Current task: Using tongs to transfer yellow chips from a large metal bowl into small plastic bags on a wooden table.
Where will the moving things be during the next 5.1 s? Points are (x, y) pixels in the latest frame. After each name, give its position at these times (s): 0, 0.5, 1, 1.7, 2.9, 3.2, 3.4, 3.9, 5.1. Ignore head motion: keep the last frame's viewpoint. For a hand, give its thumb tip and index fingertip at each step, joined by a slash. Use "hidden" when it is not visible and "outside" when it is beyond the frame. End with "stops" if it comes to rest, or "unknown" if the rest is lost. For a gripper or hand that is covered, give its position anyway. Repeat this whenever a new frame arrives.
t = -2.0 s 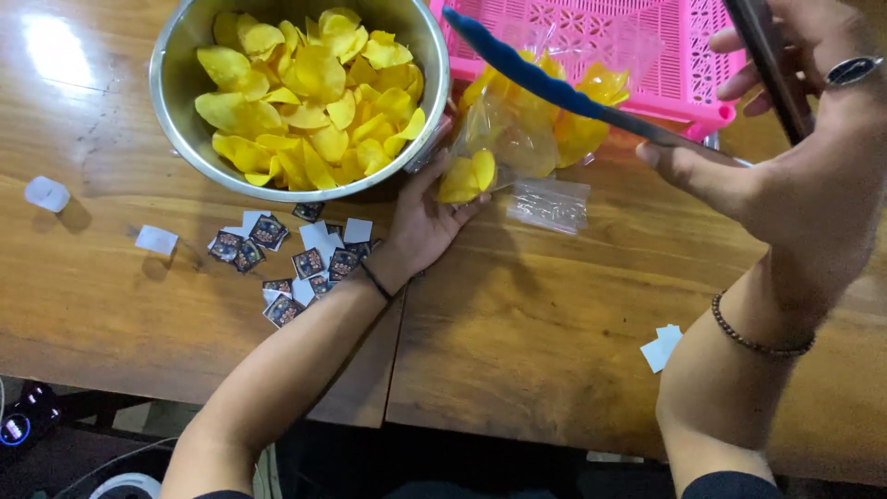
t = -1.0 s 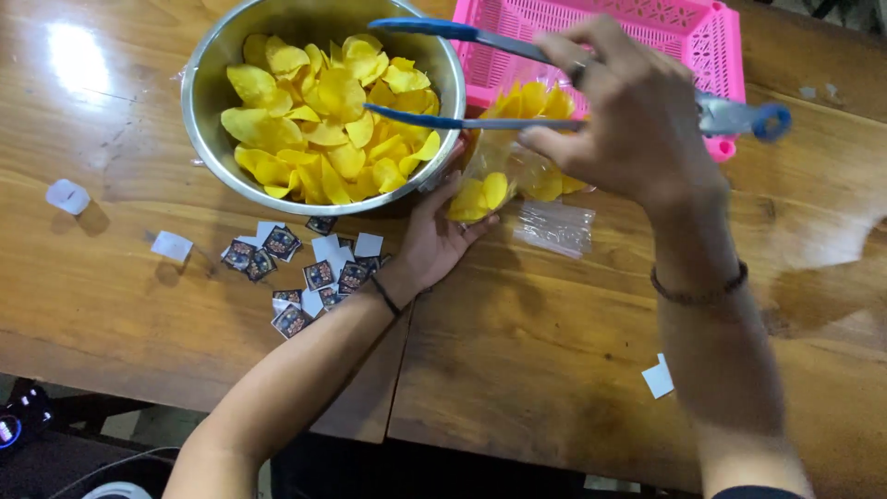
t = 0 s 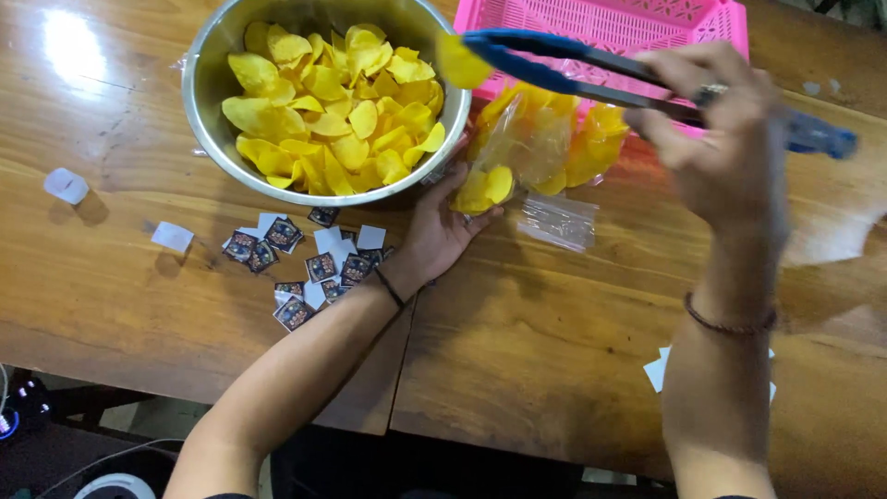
blue-tipped metal tongs: (658, 90) (783, 149) (712, 175) (708, 188) (711, 156) (671, 105) (635, 72) (622, 77) (855, 161)
oval yellow chip: (462, 61) (561, 107) (519, 156) (506, 179) (493, 179) (497, 179) (499, 183) (502, 182) (492, 176)
bunch of yellow chips: hidden hidden hidden hidden hidden hidden hidden (408, 119) (619, 73)
left hand: (466, 170)/(473, 158) (462, 168)/(469, 146) (465, 174)/(475, 156) (463, 176)/(478, 155) (475, 185)/(484, 169) (476, 185)/(485, 170) (476, 186)/(483, 171) (480, 185)/(485, 168) (472, 176)/(480, 164)
right hand: (629, 115)/(635, 57) (745, 161)/(758, 111) (683, 190)/(686, 140) (671, 206)/(673, 161) (671, 182)/(694, 105) (595, 123)/(615, 62) (540, 99)/(548, 60) (524, 100)/(540, 70) (841, 190)/(845, 141)

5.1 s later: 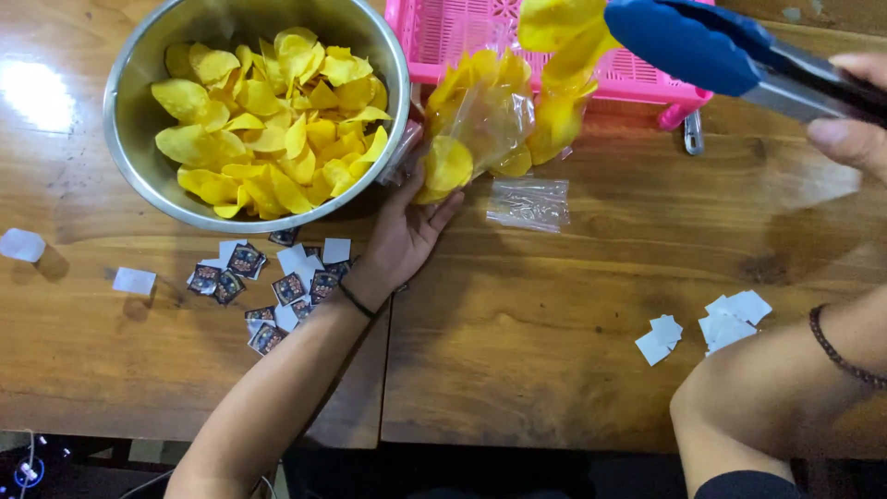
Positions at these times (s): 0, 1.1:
blue-tipped metal tongs: (832, 91) (748, 140)
bunch of yellow chips: (565, 30) (492, 121)
right hand: (817, 126)/(820, 69) (700, 158)/(716, 103)

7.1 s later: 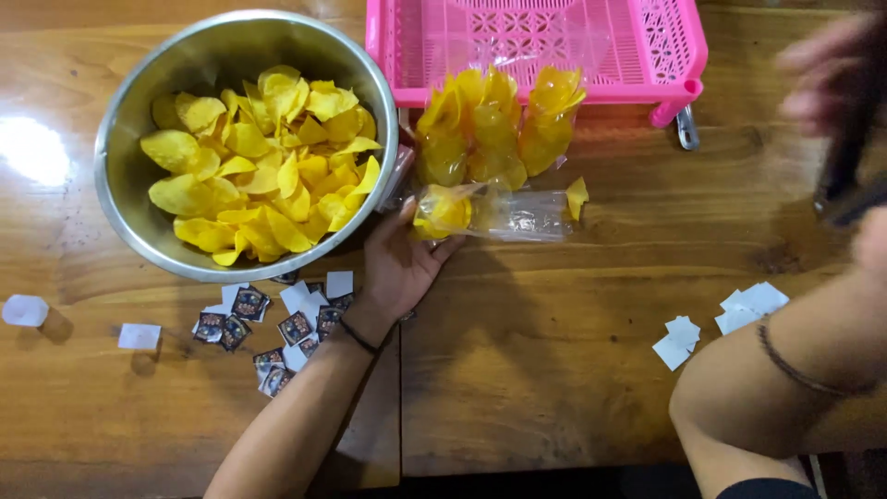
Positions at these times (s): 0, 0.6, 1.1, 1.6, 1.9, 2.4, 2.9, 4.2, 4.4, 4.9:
blue-tipped metal tongs: (852, 166) (474, 89) (674, 82) (726, 133) (705, 146) (559, 76) (478, 67) (538, 116) (581, 96) (761, 136)
small clear plastic bag of chips: (462, 209) (447, 203) (464, 193) (463, 193) (461, 197) (453, 199) (453, 201) (456, 195) (456, 192) (451, 187)
small yellow chip: hidden hidden (430, 82) (485, 155) (466, 203) hidden hidden hidden hidden hidden
curled yellow chips: hidden hidden hidden hidden hidden hidden hidden (336, 106) (365, 86) (503, 125)
right hand: (862, 75)/(782, 34) (384, 146)/(430, 112) (607, 112)/(642, 52) (654, 155)/(689, 92) (627, 187)/(671, 90) (425, 135)/(462, 39) (396, 85)/(416, 78) (470, 140)/(489, 82) (516, 121)/(530, 70) (687, 153)/(716, 90)

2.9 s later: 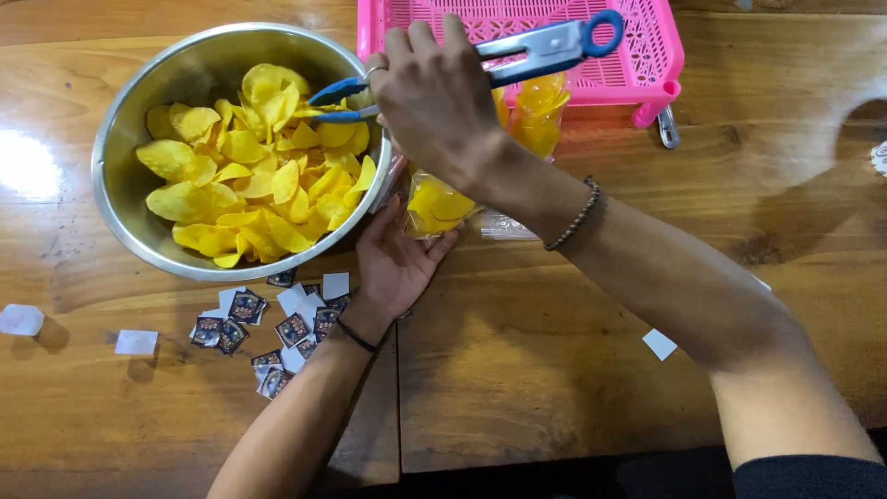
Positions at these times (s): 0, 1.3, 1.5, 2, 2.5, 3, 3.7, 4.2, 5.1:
blue-tipped metal tongs: (464, 72) (522, 117) (561, 96) (727, 129) (710, 139) (687, 146) (662, 154) (495, 149) (491, 168)
small clear plastic bag of chips: (443, 201) (446, 196) (447, 193) (442, 188) (445, 189) (443, 191) (440, 194) (441, 193) (466, 246)
curled yellow chips: hidden (328, 110) (356, 90) (488, 125) (480, 141) (468, 153) (440, 187) hidden hidden
left hand: (401, 200)/(424, 184) (399, 200)/(425, 182) (399, 199)/(428, 182) (399, 196)/(423, 179) (401, 198)/(425, 182) (402, 201)/(425, 181) (402, 199)/(428, 183) (400, 198)/(427, 185) (485, 264)/(477, 248)
right hand: (386, 90)/(405, 84) (458, 141)/(474, 86) (501, 121)/(512, 72) (661, 147)/(685, 87) (638, 155)/(659, 100) (626, 164)/(642, 107) (592, 186)/(617, 118) (479, 195)/(515, 188) (474, 182)/(457, 169)

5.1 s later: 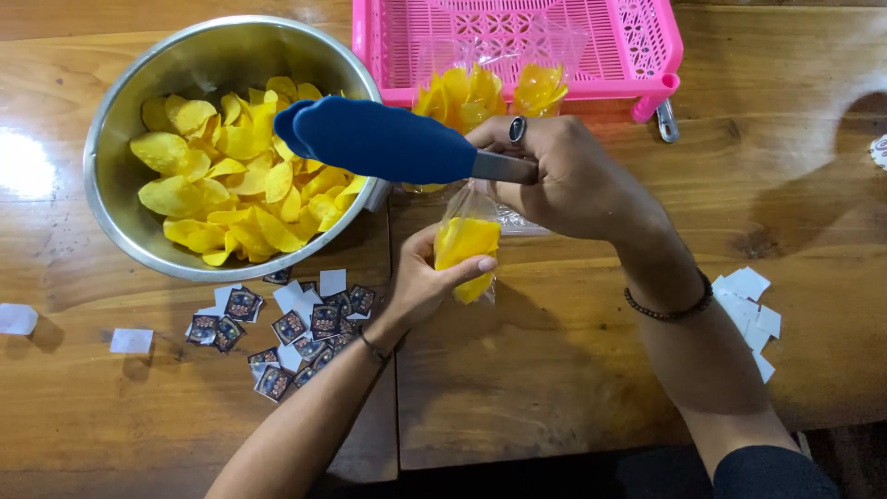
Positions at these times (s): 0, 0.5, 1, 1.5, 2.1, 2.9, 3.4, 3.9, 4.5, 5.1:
blue-tipped metal tongs: (492, 166) (504, 151) (506, 78) (521, 119) (628, 108) (708, 126) (702, 148) (693, 166) (577, 133) (494, 183)
small clear plastic bag of chips: (467, 245) (464, 247) (455, 240) (449, 236) (448, 233) (464, 246) (472, 248) (472, 259) (464, 247) (463, 244)
broad yellow chip: hidden hidden hidden (318, 139) (415, 129) (496, 194) (494, 226) (477, 255) hidden hidden
left hand: (486, 264)/(478, 247) (491, 269)/(478, 227) (485, 256)/(475, 230) (478, 246)/(466, 222) (474, 247)/(460, 222) (487, 272)/(480, 234) (494, 282)/(491, 247) (495, 290)/(495, 237) (478, 259)/(478, 218) (490, 267)/(474, 222)
right hand: (475, 180)/(457, 168) (460, 186)/(466, 121) (381, 148)/(436, 90) (422, 144)/(489, 133) (555, 133)/(568, 101) (638, 173)/(631, 127) (629, 196)/(622, 165) (598, 220)/(613, 208) (552, 225)/(599, 189) (490, 192)/(486, 197)

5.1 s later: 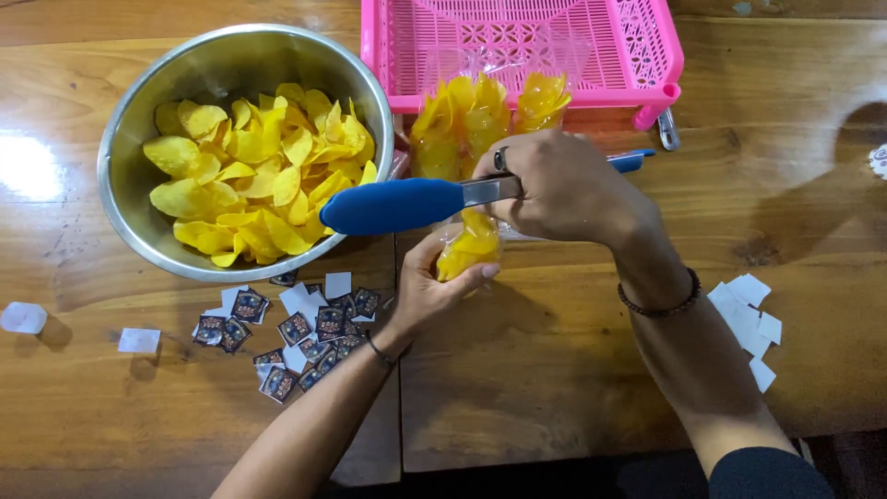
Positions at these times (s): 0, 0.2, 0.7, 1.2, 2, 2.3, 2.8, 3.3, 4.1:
blue-tipped metal tongs: (499, 187) (493, 198) (502, 154) (518, 179) (490, 134) (458, 124) (474, 123) (492, 127) (606, 87)
small clear plastic bag of chips: (468, 247) (464, 249) (454, 232) (464, 243) (456, 243) (443, 245) (445, 238) stops
curved yellow chip: hidden hidden hidden hidden hidden hidden (321, 144) (335, 143) (426, 182)
left hand: (494, 270)/(478, 226) (497, 265)/(479, 240) (499, 265)/(473, 229) (492, 267)/(475, 229) (492, 261)/(473, 232) (477, 250)/(456, 218) (478, 251)/(461, 212) (480, 248)/(463, 218) (480, 254)/(463, 223)
right hand: (495, 196)/(491, 201) (485, 214)/(473, 202) (472, 183)/(495, 190) (471, 207)/(487, 185) (399, 181)/(432, 103) (337, 178)/(404, 115) (362, 148)/(413, 119) (413, 159)/(441, 106) (546, 144)/(555, 79)

